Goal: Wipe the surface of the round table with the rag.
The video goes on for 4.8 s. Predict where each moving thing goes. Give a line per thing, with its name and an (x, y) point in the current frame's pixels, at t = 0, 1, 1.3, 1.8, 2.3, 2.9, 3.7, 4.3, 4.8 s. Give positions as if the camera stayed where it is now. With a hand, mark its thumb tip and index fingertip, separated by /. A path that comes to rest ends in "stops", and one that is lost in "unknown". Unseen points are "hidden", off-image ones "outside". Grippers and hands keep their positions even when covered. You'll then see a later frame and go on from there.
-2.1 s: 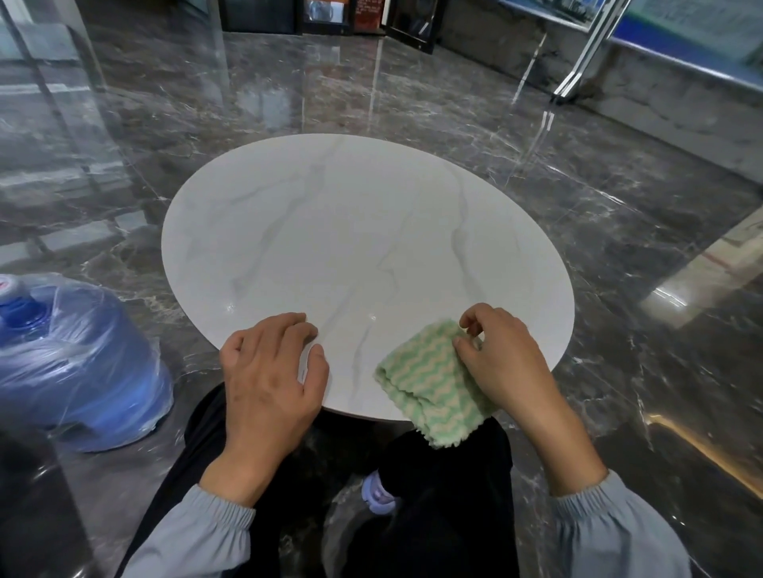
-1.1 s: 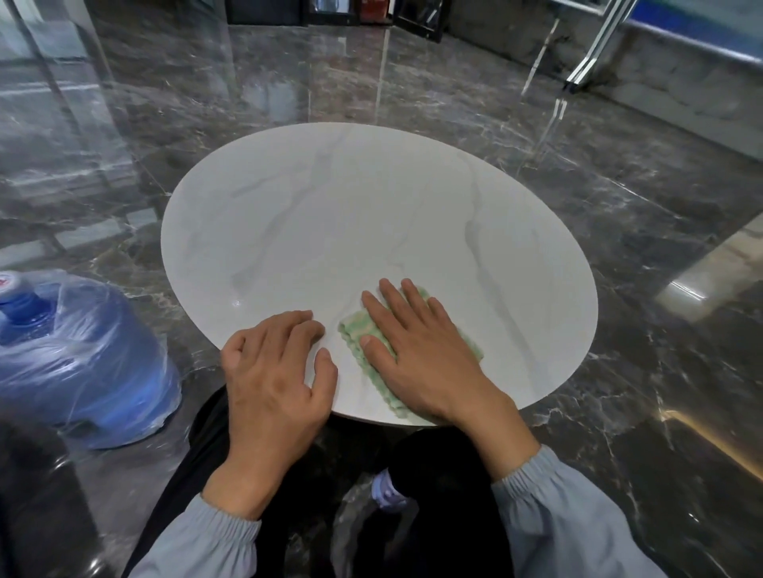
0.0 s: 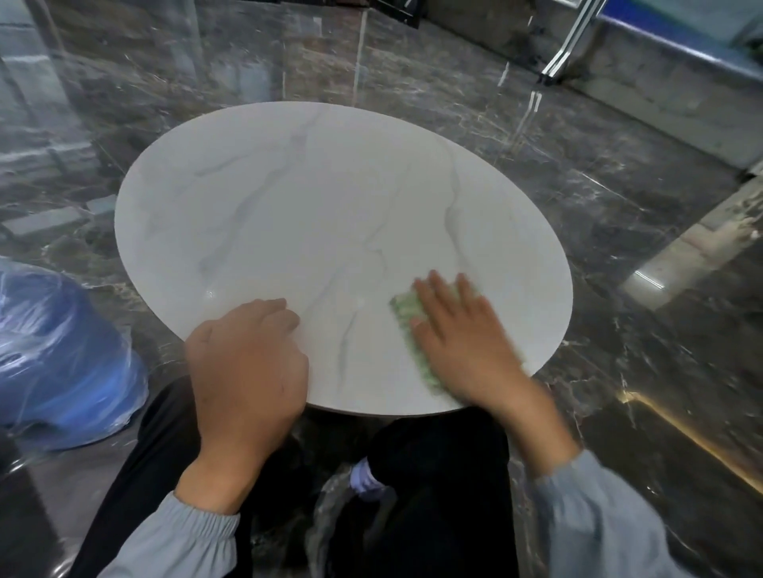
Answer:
green and white striped rag: (444, 336) (367, 362) (323, 345) (246, 290) (222, 279) (180, 248) (170, 242) (170, 243) (188, 258)
left hand: (281, 338)/(289, 322) (276, 343)/(266, 311) (244, 325)/(210, 284) (183, 189)/(172, 181) (129, 196)/(124, 170) (95, 205)/(101, 176) (69, 204)/(93, 177) (55, 191)/(82, 171) (84, 205)/(101, 175)
right hand: (418, 317)/(423, 277) (334, 362)/(327, 306) (294, 344)/(292, 295) (213, 277)/(217, 233) (185, 267)/(192, 240) (139, 245)/(134, 205) (131, 243)/(111, 209) (127, 242)/(112, 205) (151, 256)/(133, 215)

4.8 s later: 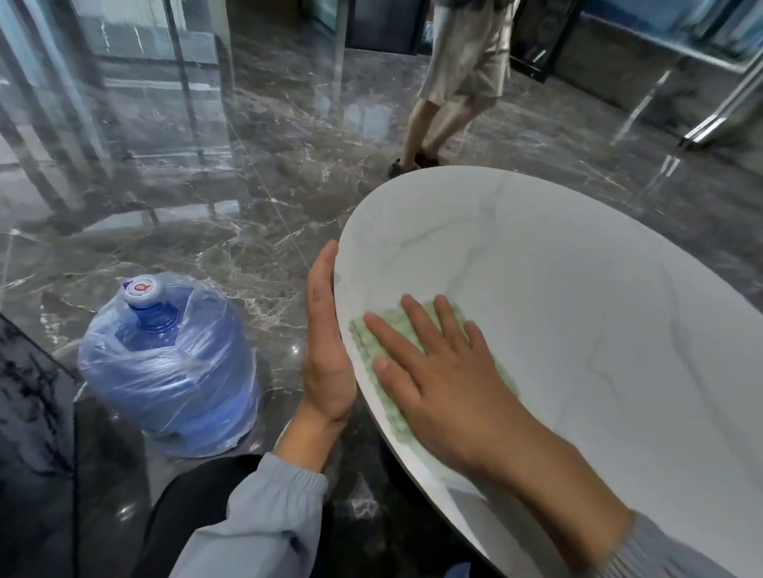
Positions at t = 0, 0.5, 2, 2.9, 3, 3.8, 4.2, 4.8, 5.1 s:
green and white striped rag: (420, 364) (473, 430) (438, 307) (502, 419) (552, 506) (484, 441) (402, 299) (422, 358) (435, 379)
left hand: (327, 284)/(337, 248) (352, 280)/(342, 247) (381, 312)/(384, 272) (382, 316)/(388, 284) (384, 317)/(387, 283) (383, 312)/(379, 269) (362, 293)/(358, 254) (345, 286)/(357, 255) (369, 285)/(363, 251)
right hand: (383, 355)/(369, 302) (438, 439)/(417, 374) (413, 299)/(407, 260) (470, 437)/(446, 375) (509, 517)/(475, 457) (436, 464)/(407, 399) (362, 300)/(349, 260) (379, 351)/(368, 298) (391, 384)/(374, 325)

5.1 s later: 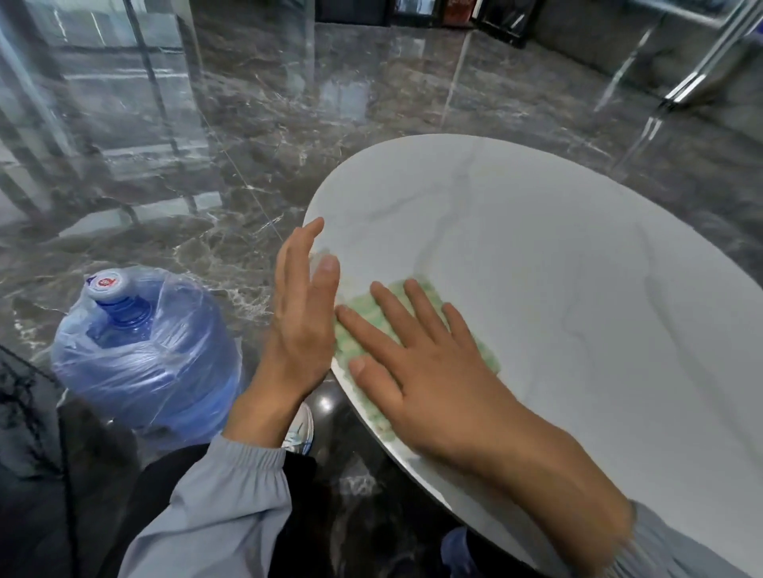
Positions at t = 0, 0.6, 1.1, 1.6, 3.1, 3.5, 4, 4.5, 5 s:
green and white striped rag: (403, 348) (516, 339) (611, 493) (600, 464) (641, 512) (586, 384) (574, 373) (694, 549) (719, 518)
left hand: (330, 258)/(325, 224) (469, 361)/(456, 345) (458, 362)/(453, 349) (456, 362)/(452, 348) (455, 359)/(449, 348) (456, 358)/(448, 346) (459, 356)/(453, 345) (541, 429)/(530, 403) (601, 486)/(586, 457)
right hand: (358, 357)/(338, 299) (485, 330)/(477, 283) (564, 507)/(530, 425) (557, 479)/(525, 406) (585, 517)/(561, 436) (544, 371)/(539, 319) (536, 357)/(532, 309) (639, 550)/(624, 460) (657, 512)/(650, 432)

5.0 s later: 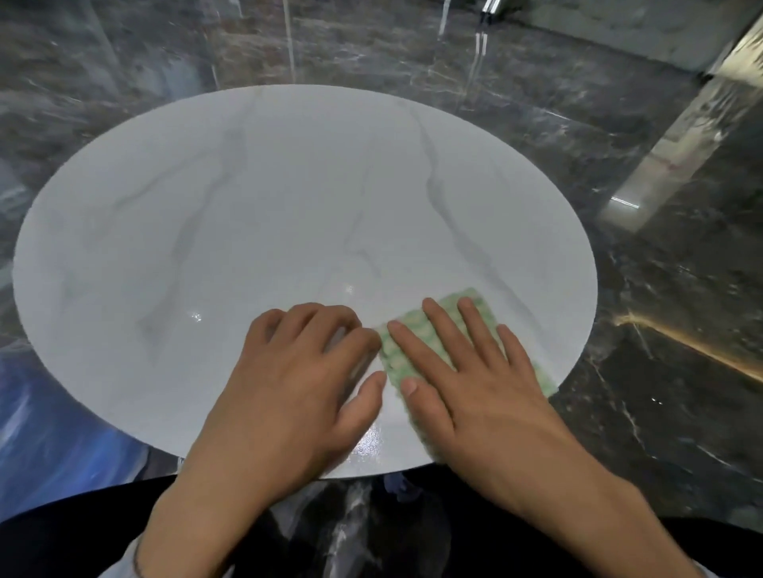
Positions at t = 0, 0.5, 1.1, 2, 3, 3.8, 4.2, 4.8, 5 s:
green and white striped rag: (455, 362) (479, 343) (488, 327) (459, 361) (554, 253) (524, 223) (392, 237) (331, 202) (349, 202)
left hand: (373, 378)/(364, 359) (369, 375)/(360, 359) (370, 377)/(360, 361) (371, 378)/(362, 359) (362, 371)/(351, 368) (356, 364)/(351, 367) (314, 344)/(313, 333) (295, 329)/(294, 313) (295, 328)/(294, 314)
right hand: (412, 380)/(398, 315) (443, 339)/(432, 284) (454, 325)/(443, 274) (423, 388)/(408, 325) (529, 246)/(530, 219) (496, 220)/(500, 195) (370, 245)/(360, 210) (297, 213)/(289, 185) (321, 208)/(312, 180)

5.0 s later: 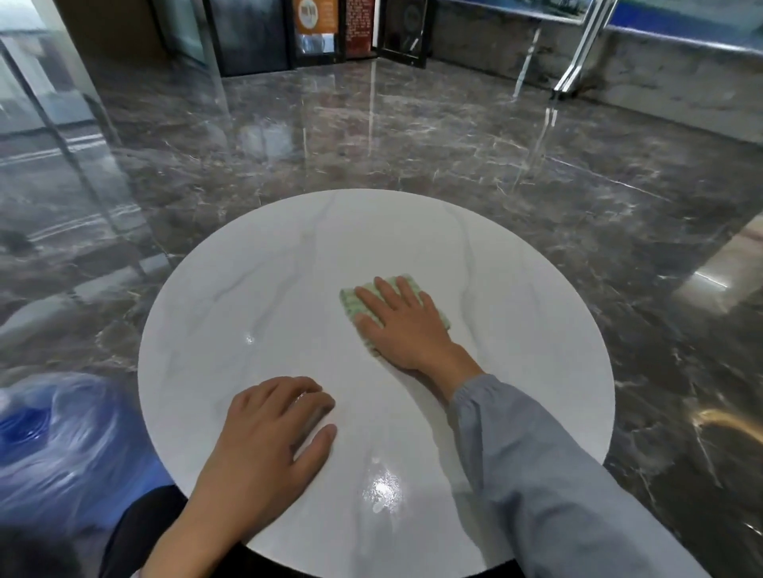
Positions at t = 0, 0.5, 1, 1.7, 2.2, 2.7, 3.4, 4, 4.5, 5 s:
green and white striped rag: (389, 310) (519, 279) (413, 275) (406, 258) (411, 318) (542, 291) (218, 267) (469, 239) (381, 214) (291, 214)
left hand: (325, 432)/(326, 415) (327, 431)/(329, 410) (324, 425)/(315, 395) (324, 421)/(318, 390) (325, 420)/(318, 390) (318, 421)/(315, 397) (249, 383)/(255, 363) (258, 363)/(267, 348) (263, 364)/(266, 339) (262, 360)/(266, 337)
right hand: (365, 316)/(362, 287) (492, 272)/(499, 257) (392, 279)/(391, 258) (382, 262)/(382, 243) (390, 326)/(385, 296) (519, 288)/(527, 272) (188, 281)/(184, 260) (453, 239)/(462, 228) (365, 217)/(370, 203) (273, 219)/(276, 204)

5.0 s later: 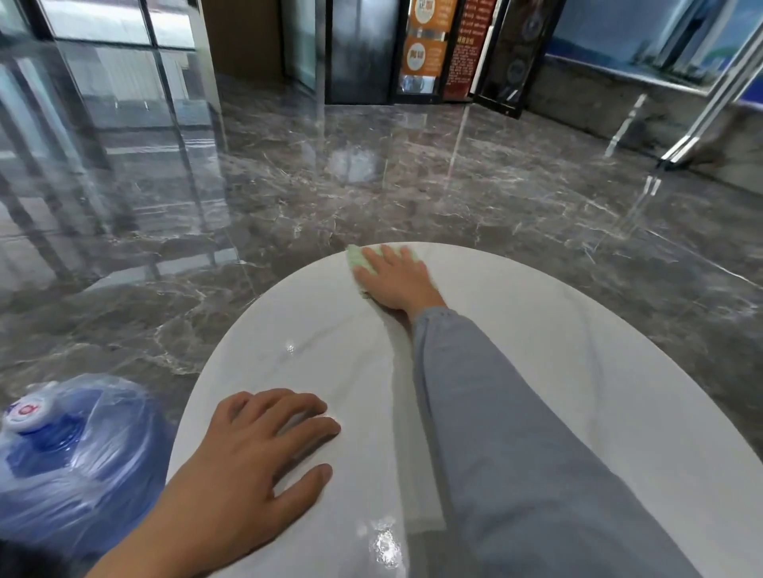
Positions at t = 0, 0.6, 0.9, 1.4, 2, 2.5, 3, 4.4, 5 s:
green and white striped rag: (381, 266) (571, 293) (434, 251) (274, 306) (506, 268) (663, 377) (687, 493) (637, 397) (619, 407)
right hand: (362, 269)/(366, 251) (557, 288)/(570, 281) (422, 251)/(425, 240) (255, 317)/(249, 296) (491, 268)/(498, 260) (645, 373)/(660, 358) (663, 490)/(669, 449) (611, 392)/(620, 367) (597, 405)/(607, 376)

